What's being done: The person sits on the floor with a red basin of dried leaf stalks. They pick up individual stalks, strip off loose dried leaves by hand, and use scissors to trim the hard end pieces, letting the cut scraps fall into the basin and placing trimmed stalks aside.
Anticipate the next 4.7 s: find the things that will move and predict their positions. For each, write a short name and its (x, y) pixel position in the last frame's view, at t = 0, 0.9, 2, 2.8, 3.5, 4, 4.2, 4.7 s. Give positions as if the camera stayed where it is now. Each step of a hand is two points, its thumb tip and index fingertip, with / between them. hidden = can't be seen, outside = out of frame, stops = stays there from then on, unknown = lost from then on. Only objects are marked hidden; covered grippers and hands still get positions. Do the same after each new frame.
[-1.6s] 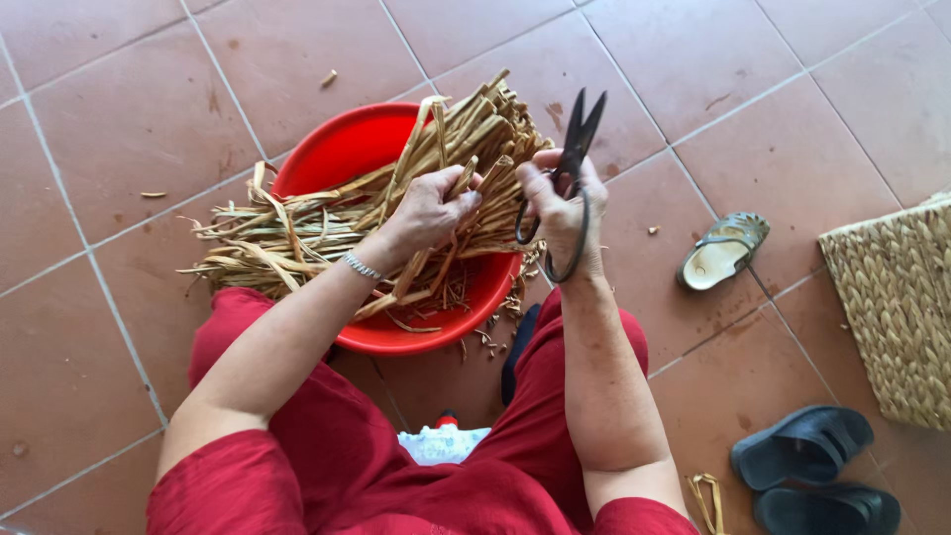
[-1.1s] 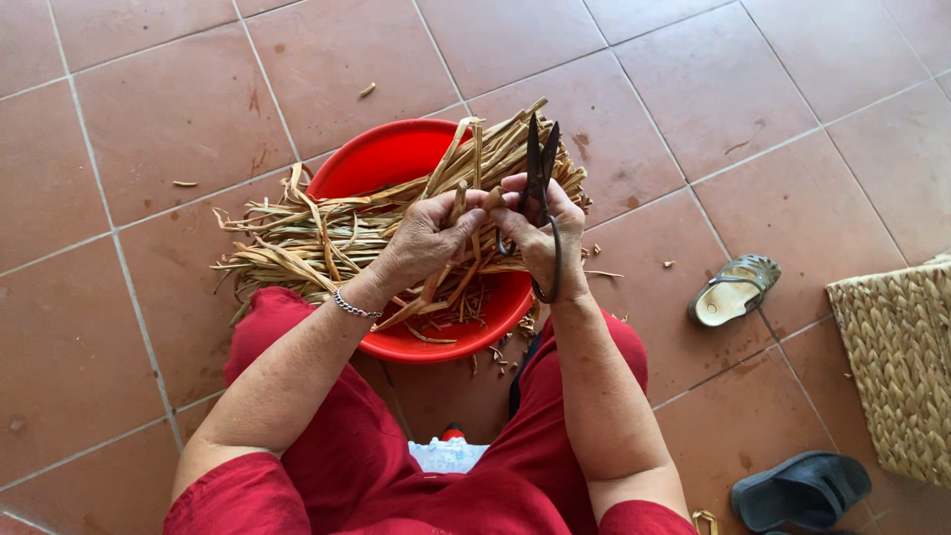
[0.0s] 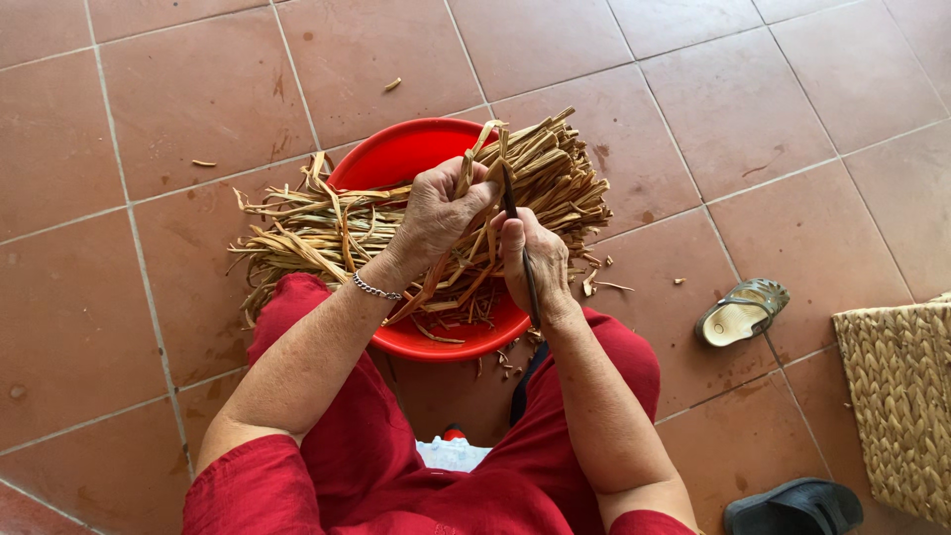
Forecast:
black metal scissors: (517, 230) (518, 234) (636, 223) (553, 231) (533, 237) stops
small bunch of dried stalks: (458, 215) (455, 230) (477, 224) (482, 201) (477, 215) stops
left hand: (493, 183)/(496, 185) (497, 200)/(498, 205) (500, 230)/(487, 222) (520, 178)/(519, 167) (513, 189)/(513, 190) stops
right hand: (512, 220)/(499, 225) (514, 224)/(507, 220) (679, 212)/(608, 207) (548, 208)/(535, 208) (527, 217)/(518, 221) (531, 219)/(517, 215) (527, 222)/(522, 228) (529, 226)/(516, 226)

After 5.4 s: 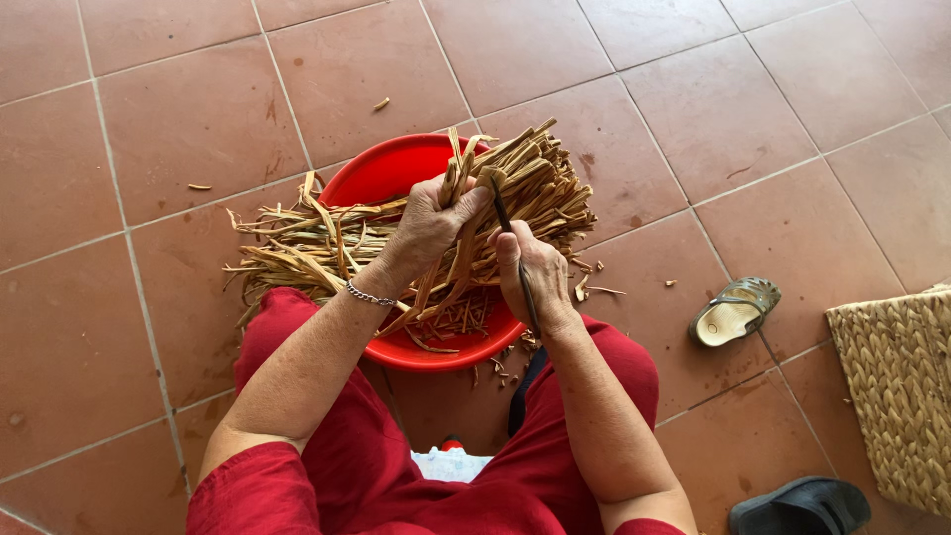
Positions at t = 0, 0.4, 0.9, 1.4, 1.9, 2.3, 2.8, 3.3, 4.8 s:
black metal scissors: (511, 244) (509, 246) (511, 247) (563, 232) (584, 239) (587, 259) (587, 235) (562, 212) (505, 239)
small bunch of dried stalks: (452, 223) (451, 223) (455, 229) (454, 235) (427, 211) (456, 200) (466, 194) (450, 247) (440, 242)
left hand: (483, 190)/(488, 197) (485, 193)/(491, 199) (492, 206)/(498, 213) (475, 189)/(479, 203) (452, 148)/(450, 156) (478, 157)/(472, 154) (487, 165)/(489, 161) (468, 239)/(475, 230) (471, 214)/(467, 210)
right hand: (505, 233)/(500, 238) (500, 237)/(502, 241) (505, 236)/(504, 238) (592, 211)/(541, 227) (626, 218)/(559, 232) (624, 237)/(560, 250) (579, 204)/(558, 212) (523, 202)/(537, 193) (495, 218)/(490, 231)

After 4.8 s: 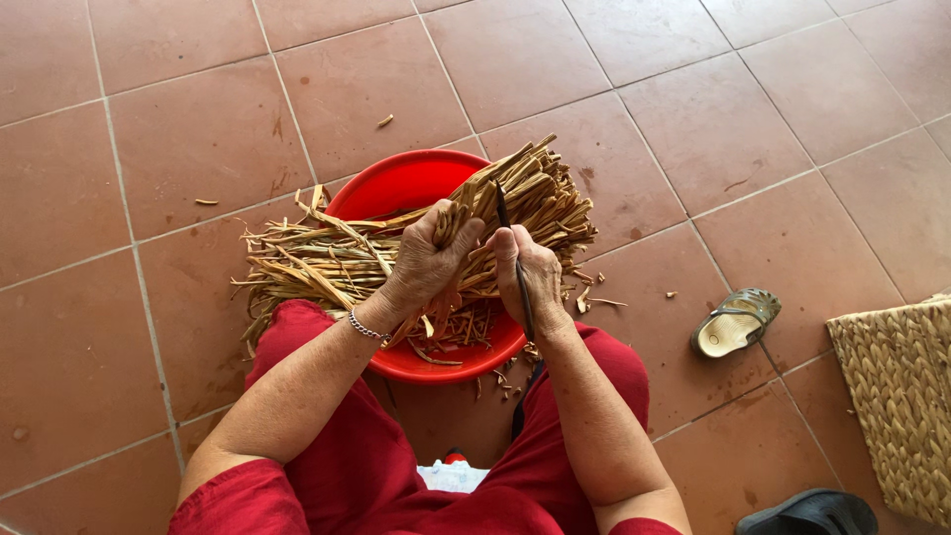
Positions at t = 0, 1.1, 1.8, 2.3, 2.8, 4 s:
small bunch of dried stalks: (447, 256) (438, 252) (444, 257) (468, 268) (444, 262) (437, 253)
left hand: (478, 228)/(474, 224) (461, 212)/(466, 221) (473, 232)/(478, 207) (487, 270)/(497, 211) (473, 239)/(481, 233) (460, 217)/(470, 220)
right hand: (502, 232)/(496, 244) (486, 244)/(490, 258) (495, 236)/(501, 242) (492, 240)/(495, 240) (490, 236)/(493, 238) (486, 239)/(480, 255)

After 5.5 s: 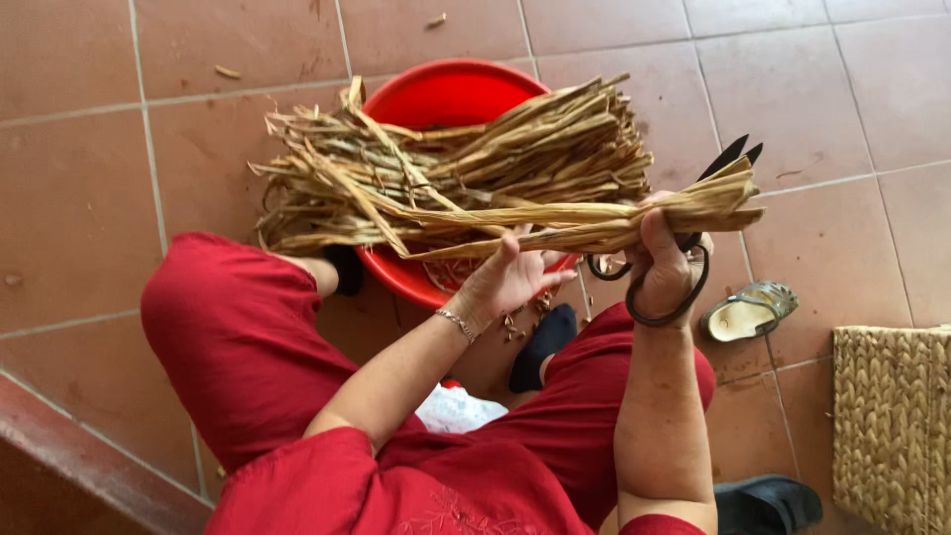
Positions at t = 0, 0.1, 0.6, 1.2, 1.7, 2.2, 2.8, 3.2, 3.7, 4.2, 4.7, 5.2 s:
black metal scissors: (684, 235) (680, 252) (652, 323) (654, 284) (568, 242) (584, 230) (632, 200) (727, 215) (640, 195) (541, 132) (511, 119) (543, 117)
small bunch of dried stalks: (557, 223) (554, 239) (494, 252) (476, 156) (452, 203) (454, 209) (424, 194) (379, 189) (377, 218) (319, 195) stops
single dried stalk: hidden hidden hidden hidden hidden hidden hidden (660, 199) (574, 214) (395, 88) outside outside
left hand: (501, 235)/(549, 210) (500, 220)/(540, 205) (461, 191)/(467, 184) (514, 152)/(517, 158) (497, 201)/(500, 200) (491, 192)/(501, 189) (446, 140)/(458, 132) (372, 110)/(392, 111) (412, 224)/(354, 153) (402, 177)/(393, 172) outside outside
right hand: (658, 217)/(653, 209) (650, 248)/(648, 237) (614, 333)/(615, 315) (638, 279)/(635, 266) (567, 234)/(549, 232) (554, 219)/(555, 218) (614, 188)/(611, 191) (717, 187)/(702, 196) (631, 185)/(616, 177) (544, 116)/(503, 128) (506, 74)/(482, 85) (525, 79)/(512, 100)

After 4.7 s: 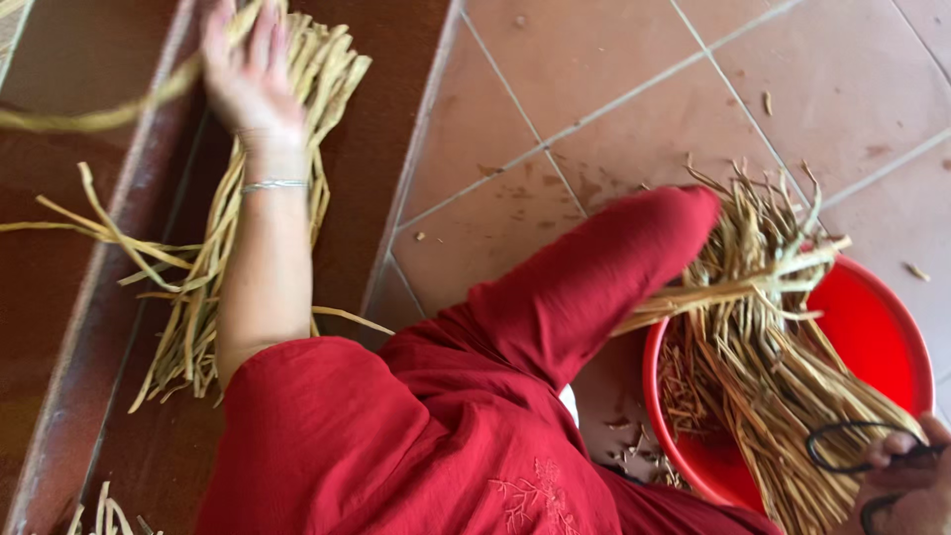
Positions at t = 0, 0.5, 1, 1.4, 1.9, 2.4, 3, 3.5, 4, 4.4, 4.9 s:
black metal scissors: (899, 468) (923, 508) (864, 522) (854, 519) (843, 507) (840, 485) (828, 501) outside outside outside outside
small bunch of dried stalks: (728, 290) (728, 290) (728, 290) (728, 290) (720, 315) (791, 448) (875, 474) (890, 451) (868, 448) (861, 429) (859, 433)
single dried stalk: (171, 86) (208, 169) hidden hidden hidden hidden hidden hidden hidden hidden hidden
left hand: (216, 18)/(238, 3) (207, 101)/(238, 105) (442, 40)/(450, 46) (754, 337)/(811, 237) (783, 327)/(797, 305) (746, 450)/(839, 438) outside outside (914, 491)/(939, 498) (935, 471)/(922, 475) (916, 490)/(927, 488)
right hand: outside/(925, 428) outside/(918, 461) (870, 487)/(846, 478) (845, 481)/(833, 481) (844, 476)/(825, 470) (822, 445)/(833, 451) (801, 462)/(838, 477) outside outside outside outside

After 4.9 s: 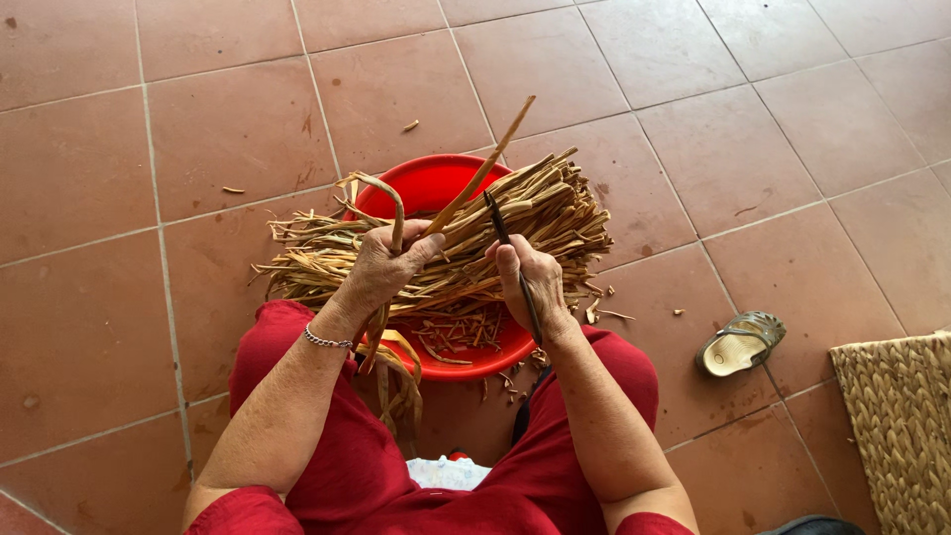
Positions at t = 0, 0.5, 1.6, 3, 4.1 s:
black metal scissors: (511, 259) (546, 242) (481, 269) (571, 229) (528, 213)
small bunch of dried stalks: (394, 265) (400, 267) (410, 273) (496, 277) outside
left hand: (439, 240)/(446, 228) (436, 261)/(445, 250) (446, 257)/(439, 251) (474, 351)/(478, 326) outside
right hand: (505, 244)/(495, 252) (545, 223)/(520, 223) (460, 277)/(475, 250) (544, 212)/(542, 224) (502, 177)/(504, 184)

